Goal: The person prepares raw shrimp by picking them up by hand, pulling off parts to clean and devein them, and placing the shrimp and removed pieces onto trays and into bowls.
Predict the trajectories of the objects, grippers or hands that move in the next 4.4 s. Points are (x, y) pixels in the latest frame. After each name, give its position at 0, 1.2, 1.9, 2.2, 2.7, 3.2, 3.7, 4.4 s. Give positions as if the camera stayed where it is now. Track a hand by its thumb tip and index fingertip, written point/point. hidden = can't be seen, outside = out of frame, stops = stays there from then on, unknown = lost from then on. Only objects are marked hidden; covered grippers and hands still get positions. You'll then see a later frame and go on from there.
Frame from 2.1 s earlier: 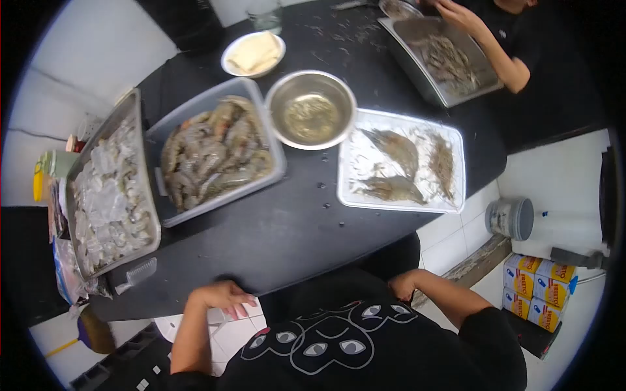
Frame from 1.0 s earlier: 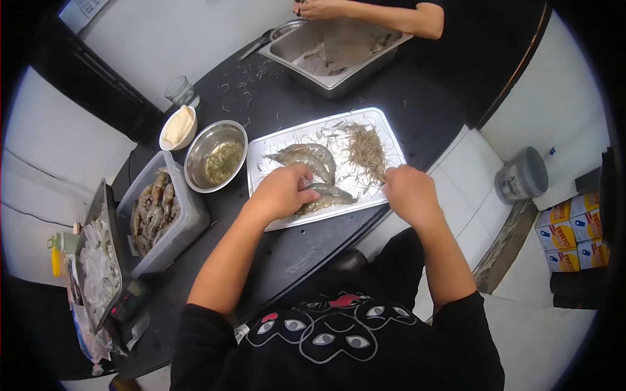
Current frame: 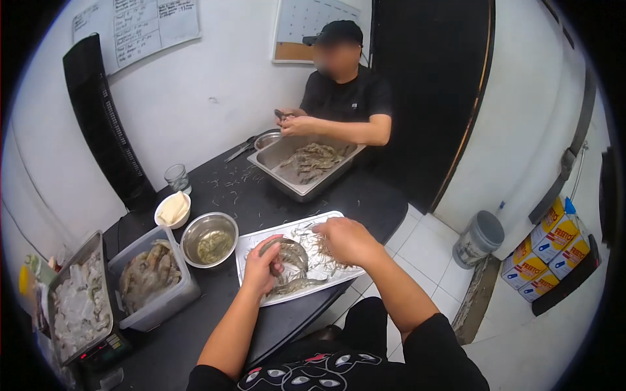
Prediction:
grey-brown raw shrimp: (274, 251) (274, 249) (276, 270) (271, 268) (265, 263) (270, 267) (276, 268) (280, 272)
left hand: (279, 245)/(281, 235) (279, 249)/(284, 239) (280, 249)/(289, 248) (281, 254)/(281, 248) (261, 244)/(269, 245) (268, 246)/(273, 243) (273, 245)/(275, 239) (275, 246)/(285, 245)
right hand: (327, 239)/(319, 232) (337, 228)/(313, 199) (337, 216)/(326, 200) (332, 231)/(324, 226) (323, 222)/(323, 219) (312, 235)/(311, 231) (291, 257)/(287, 251) (292, 261)/(287, 257)

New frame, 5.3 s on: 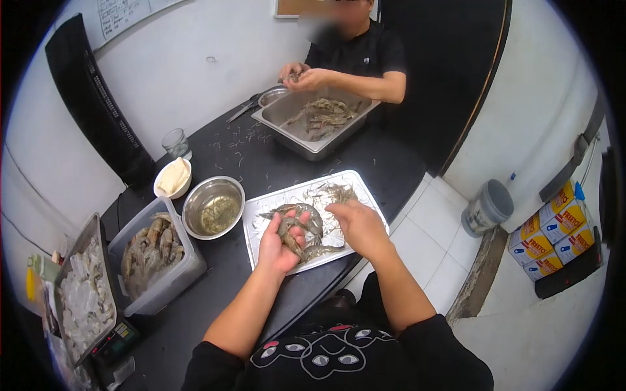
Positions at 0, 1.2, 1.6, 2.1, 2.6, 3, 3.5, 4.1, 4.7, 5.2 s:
grey-brown raw shrimp: (287, 233) (288, 229) (280, 233) (281, 236) (285, 239) (282, 234) (276, 229) stops
left hand: (276, 214)/(292, 212) (257, 212)/(297, 214) (256, 220)/(297, 222) (260, 224)/(299, 226) (268, 225)/(300, 229) (266, 224)/(297, 224) (259, 219)/(288, 218) (259, 218)/(286, 215) (260, 215)/(290, 213) (252, 210)/(282, 202)
right hand: (340, 217)/(332, 211) (312, 226)/(303, 217) (304, 239)/(293, 230) (308, 244)/(294, 233) (311, 245)/(301, 239) (304, 243)/(292, 233) (293, 237)/(281, 222) (285, 233)/(279, 217) (294, 221)/(286, 213) (302, 212)/(297, 202)

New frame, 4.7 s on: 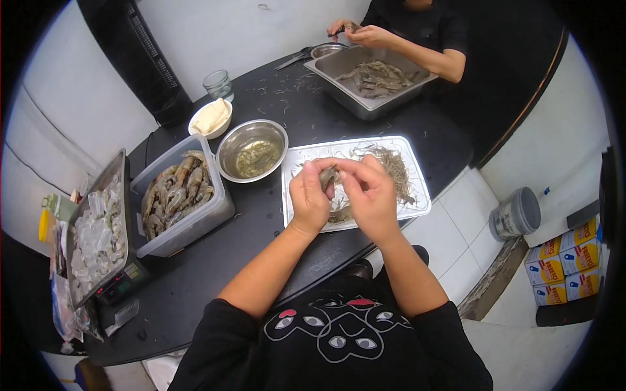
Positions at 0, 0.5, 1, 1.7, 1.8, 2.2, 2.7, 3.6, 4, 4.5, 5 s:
grey-brown raw shrimp: (327, 177) (322, 175) (231, 156) (141, 222) (140, 222) hidden hidden hidden hidden hidden hidden
grey-brown raw shrimp: (340, 215) (340, 215) (340, 215) (340, 215) (340, 215) (340, 215) (351, 209) (337, 195) (332, 192) (330, 195) (326, 197)
left hand: (308, 161)/(339, 166) (299, 155)/(332, 153) (211, 138)/(237, 133) (148, 216)/(137, 198) (145, 221)/(136, 205) (210, 226)/(209, 210) (343, 217)/(335, 208) (318, 175)/(349, 187) (312, 174)/(351, 184) (308, 175)/(346, 190) (300, 177)/(341, 192)
right hand: (344, 174)/(337, 164) (354, 167)/(350, 155) (369, 155)/(362, 145) (264, 144)/(255, 150) (268, 140)/(263, 145) (278, 124)/(274, 124) (407, 183)/(404, 179) (358, 202)/(350, 194) (349, 214)/(346, 207) (363, 210)/(349, 191) (354, 213)/(342, 193)

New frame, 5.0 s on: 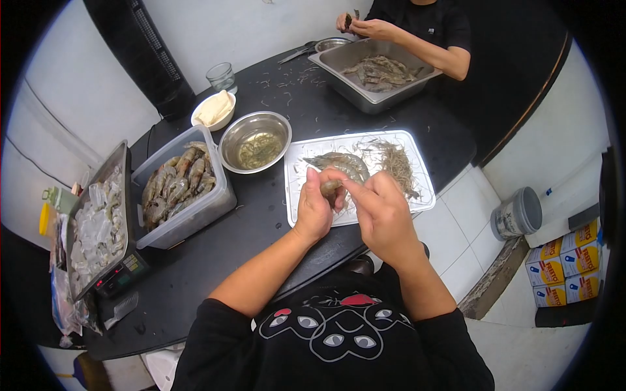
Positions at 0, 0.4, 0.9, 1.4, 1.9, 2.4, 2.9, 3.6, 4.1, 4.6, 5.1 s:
grey-brown raw shrimp: (331, 188) (330, 188) (327, 190) (329, 190) (324, 185) (333, 179) (339, 177) (339, 179) (280, 161) (172, 185) (173, 183)
left hand: (305, 167)/(346, 183) (306, 167)/(347, 185) (301, 174)/(342, 177) (304, 179)/(340, 179) (297, 173)/(338, 175) (312, 174)/(340, 175) (325, 176)/(341, 177) (322, 174)/(336, 178) (258, 151)/(272, 163) (169, 183)/(164, 174) (173, 182)/(169, 170)
right hand: (360, 204)/(347, 183) (361, 204)/(348, 186) (349, 198)/(339, 176) (345, 190)/(336, 175) (340, 187)/(335, 174) (347, 179)/(338, 171) (356, 173)/(347, 163) (379, 158)/(371, 148) (339, 111)/(330, 105) (270, 138)/(267, 139) (270, 129)/(265, 126)

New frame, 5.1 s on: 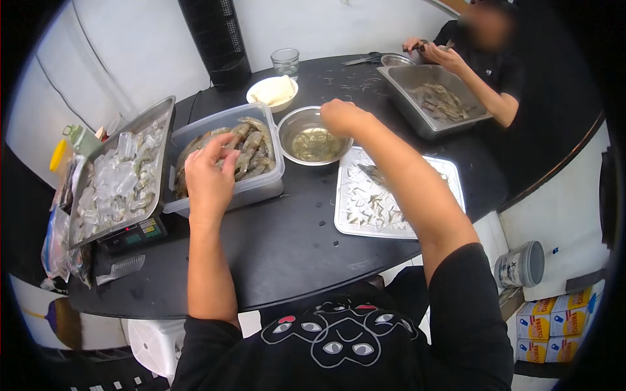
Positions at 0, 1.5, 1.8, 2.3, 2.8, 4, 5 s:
grey raw shrimp: (378, 173) (378, 173) (378, 173) (378, 173) (392, 177) (374, 194) (380, 209)
left hand: (233, 152)/(231, 138) (244, 156)/(245, 146) (368, 193)/(379, 185) (388, 194)/(383, 183) (395, 182)/(400, 171) (413, 202)/(415, 197) (394, 207)/(407, 211)
right hand: (336, 128)/(331, 123) (342, 121)/(341, 123) (420, 148)/(417, 147) (448, 215)/(446, 211) (448, 217)/(446, 213) (428, 213)/(427, 205) (427, 229)/(426, 209)

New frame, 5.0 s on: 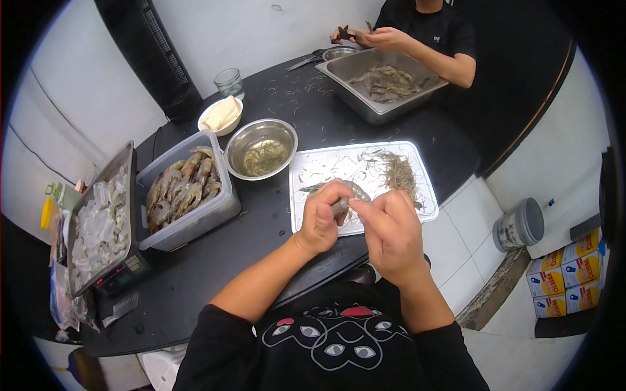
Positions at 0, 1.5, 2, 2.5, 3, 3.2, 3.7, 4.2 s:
left hand: (319, 208)/(350, 206) (343, 202)/(348, 191) (334, 197)/(352, 190) (331, 201)/(350, 198) (338, 206)/(358, 203) (335, 200)/(358, 201) (335, 199)/(354, 194) (331, 200)/(355, 196)
right hand: (368, 221)/(358, 202) (358, 204)/(352, 185) (361, 191)/(356, 179) (368, 210)/(357, 194) (372, 217)/(361, 195) (370, 214)/(357, 191) (363, 204)/(353, 184) (369, 205)/(359, 189)

